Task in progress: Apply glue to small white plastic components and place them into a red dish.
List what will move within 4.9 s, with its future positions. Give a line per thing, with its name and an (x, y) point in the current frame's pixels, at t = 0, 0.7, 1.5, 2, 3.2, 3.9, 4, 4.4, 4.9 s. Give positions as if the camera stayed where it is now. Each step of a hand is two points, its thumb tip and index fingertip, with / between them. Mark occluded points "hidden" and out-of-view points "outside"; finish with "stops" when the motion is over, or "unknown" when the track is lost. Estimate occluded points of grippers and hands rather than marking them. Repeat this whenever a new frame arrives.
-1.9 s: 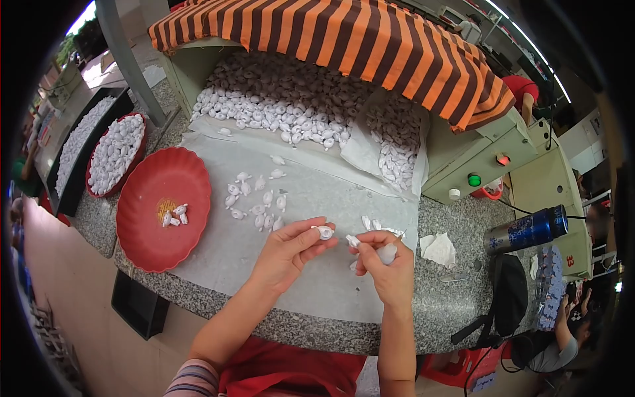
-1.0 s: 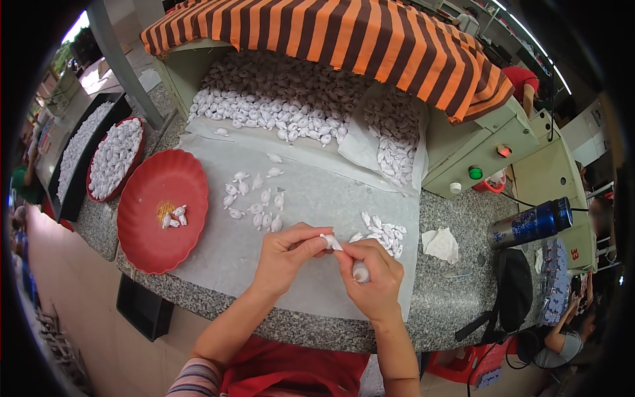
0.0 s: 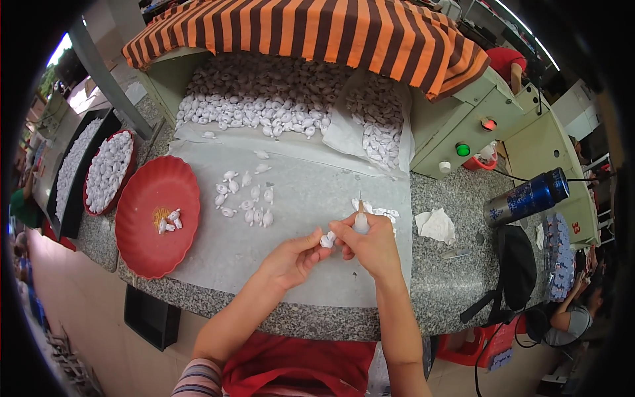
small glue bottle: (361, 223) (373, 228) (440, 204) (454, 186) (348, 266) stops
rounded white plastic component: (328, 238) (178, 216) (183, 209) stops
slim white plastic component: (325, 243) (256, 232) (184, 217) stops
left hand: (316, 229)/(325, 236) (171, 206)/(164, 195) (306, 218)/(311, 209) (302, 220)/(313, 207) (299, 217)/(303, 197) stops
right hand: (335, 224)/(339, 231) (347, 223)/(348, 210) (422, 193)/(427, 193) (443, 166)/(443, 174) (335, 260)/(344, 242) stops

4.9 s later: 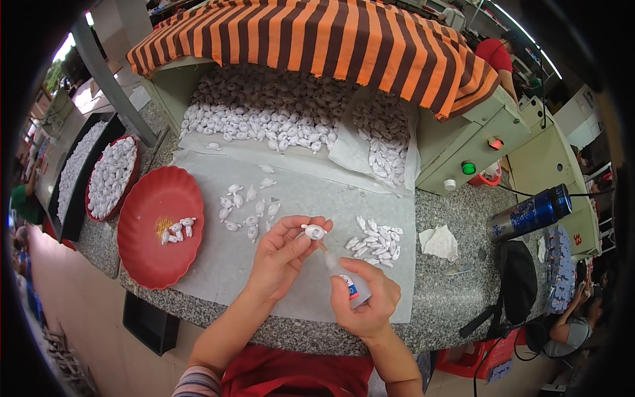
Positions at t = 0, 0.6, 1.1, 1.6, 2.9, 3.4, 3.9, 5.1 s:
small glue bottle: (350, 283) (353, 282) (352, 283) (389, 240) (382, 248) (375, 265) (371, 271) (366, 243)
rounded white plastic component: (315, 231) (313, 230) (314, 231) (315, 231) (314, 232) (326, 240) (329, 248) (336, 254)
slim white plastic component: hidden hidden hidden hidden (349, 249) (339, 248) (339, 254) (333, 260)
left hand: (308, 238)/(309, 219) (305, 236)/(308, 219) (308, 239)/(308, 220) (307, 236)/(310, 217) (307, 235)/(312, 215) (319, 245)/(324, 226) (322, 255)/(328, 239) (326, 247)/(338, 249)
right hand: (340, 277)/(348, 261) (344, 276)/(352, 261) (342, 277)/(350, 261) (379, 237)/(381, 230) (349, 255)/(349, 244) (343, 257)/(349, 248) (340, 262)/(347, 253) (342, 244)/(345, 247)

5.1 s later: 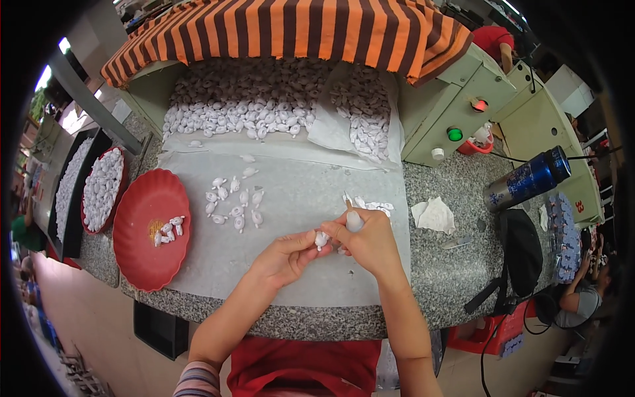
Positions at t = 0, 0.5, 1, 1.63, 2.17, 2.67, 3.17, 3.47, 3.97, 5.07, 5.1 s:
small glue bottle: (354, 221) (342, 234) (328, 245) (309, 258) (354, 247) (458, 209) (380, 217) (361, 226) (361, 273) stops
crumpled white tissue: (434, 215) (434, 215) (428, 209) (311, 219) (317, 237) (439, 201) (439, 213) stops
rounded white plastic component: (322, 236) (317, 243) (317, 229) (298, 224) (297, 215) (179, 218) (141, 263) stops
slim white plastic component: (319, 242) (315, 237) (311, 231) (301, 225) (291, 218) (182, 222) (137, 269) stops
rounded white plastic component: (239, 222) (239, 222) (239, 222) (239, 222) (239, 222) (239, 222) (276, 226) (304, 228) (310, 222) stops
left hand: (313, 230)/(327, 231) (302, 227)/(316, 226) (299, 220)/(315, 215) (289, 222)/(295, 213) (280, 213)/(292, 202) (198, 225)/(185, 206) (265, 222)/(257, 212) (309, 234)/(312, 218) (311, 234)/(309, 208) (310, 234)/(306, 213) (310, 235)/(305, 213)
right hand: (328, 225)/(333, 228) (319, 236)/(325, 233) (430, 218)/(441, 216) (313, 247)/(305, 229) (323, 250)/(328, 238) (445, 202)/(453, 198) (370, 220)/(374, 198) (354, 236)/(364, 211) (353, 272)/(360, 249) (349, 267)/(356, 247) (349, 267)/(356, 247)

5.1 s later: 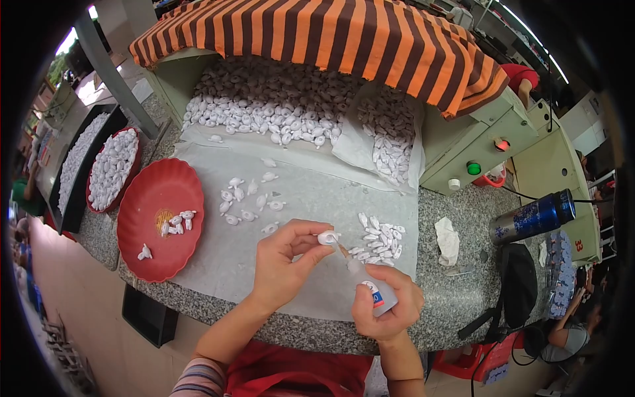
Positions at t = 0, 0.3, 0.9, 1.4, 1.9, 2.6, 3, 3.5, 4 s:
small glue bottle: (373, 290) (370, 292) (404, 243) (390, 234) (378, 226) (377, 224) (372, 228) (383, 274) (385, 269)
rounded white plastic component: (327, 238) (327, 237) (324, 234) (321, 224) (338, 231) (320, 214) (319, 225) (337, 243) (344, 243)
slim white plastic component: hidden hidden hidden hidden hidden (348, 219) (350, 223) (351, 249) (351, 248)
left hand: (326, 249)/(325, 227) (325, 249)/(325, 227) (321, 244)/(320, 222) (309, 232)/(306, 211) (319, 230)/(322, 214) (307, 212)/(303, 194) (305, 221)/(302, 201) (332, 252)/(334, 228) (335, 251)/(342, 233)
right hand: (363, 285)/(373, 268) (361, 288)/(370, 271) (400, 242)/(400, 233) (356, 213)/(356, 207) (357, 224)/(357, 222) (356, 223)/(354, 215) (357, 226)/(359, 219) (357, 259)/(364, 251) (353, 258)/(362, 250)

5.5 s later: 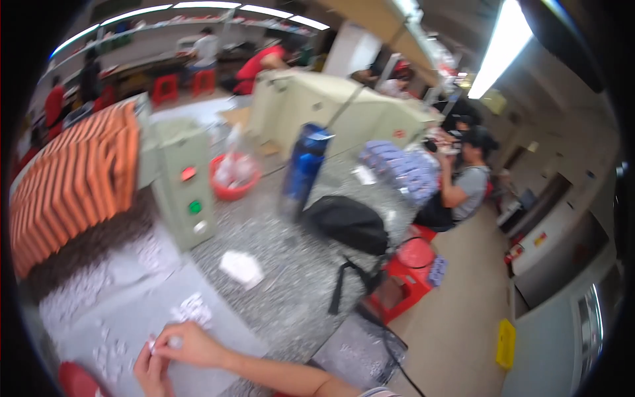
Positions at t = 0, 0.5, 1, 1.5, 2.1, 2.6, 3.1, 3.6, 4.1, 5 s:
small glue bottle: (174, 341) (205, 319) (203, 325) (204, 330) (204, 327) (201, 330) (198, 331) (199, 319) (190, 314) (192, 356)
rounded white plastic component: (152, 343) (151, 338) (163, 336) (192, 347) (181, 338) (182, 338) (148, 349) outside stops
slim white plastic component: hidden (147, 342) (161, 338) (191, 354) (182, 336) (182, 337) (148, 354) (112, 392) stops
rounded white plastic component: (134, 356) (134, 356) (134, 356) (134, 356) (134, 356) (134, 356) (143, 350) (154, 344) (166, 336) (161, 338)
left hand: (158, 352)/(156, 337) (136, 347)/(154, 328) (151, 338)/(165, 326) (183, 342)/(195, 341) (176, 343)/(178, 333) (175, 342)/(181, 335) (157, 357)/(146, 341) (143, 360)/(128, 348) (172, 344)/(166, 327) (163, 347)/(153, 332)
right hand: (162, 350)/(160, 344) (184, 326)/(181, 321) (183, 330)/(177, 322) (192, 341)/(183, 336) (190, 335)/(180, 331) (187, 335)/(179, 331) (185, 338)/(172, 326) (186, 331)/(177, 311) (190, 328)/(183, 302) (187, 359)/(177, 344)

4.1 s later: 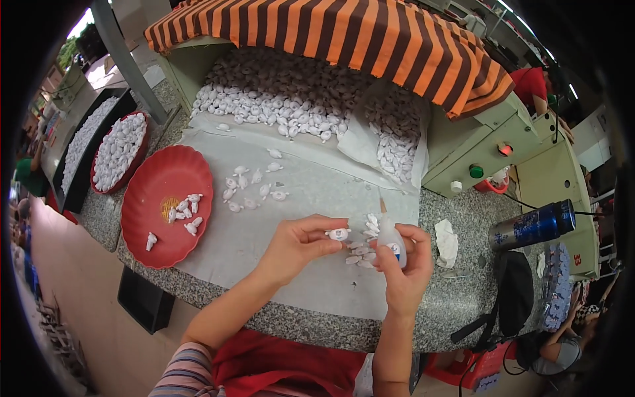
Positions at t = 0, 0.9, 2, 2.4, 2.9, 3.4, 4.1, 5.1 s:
small glue bottle: (391, 241) (368, 281) (368, 284) (367, 283) (370, 281) (370, 281) (367, 283) (390, 206)
left hand: (341, 247)/(346, 227) (328, 241)/(331, 221) unknown
right hand: (378, 252)/(393, 225) (357, 278)/(367, 259) (358, 279)/(367, 263) (358, 278)/(367, 263) (359, 274)/(370, 259) (361, 276)/(369, 261) (358, 278)/(366, 261) (382, 217)/(390, 209)

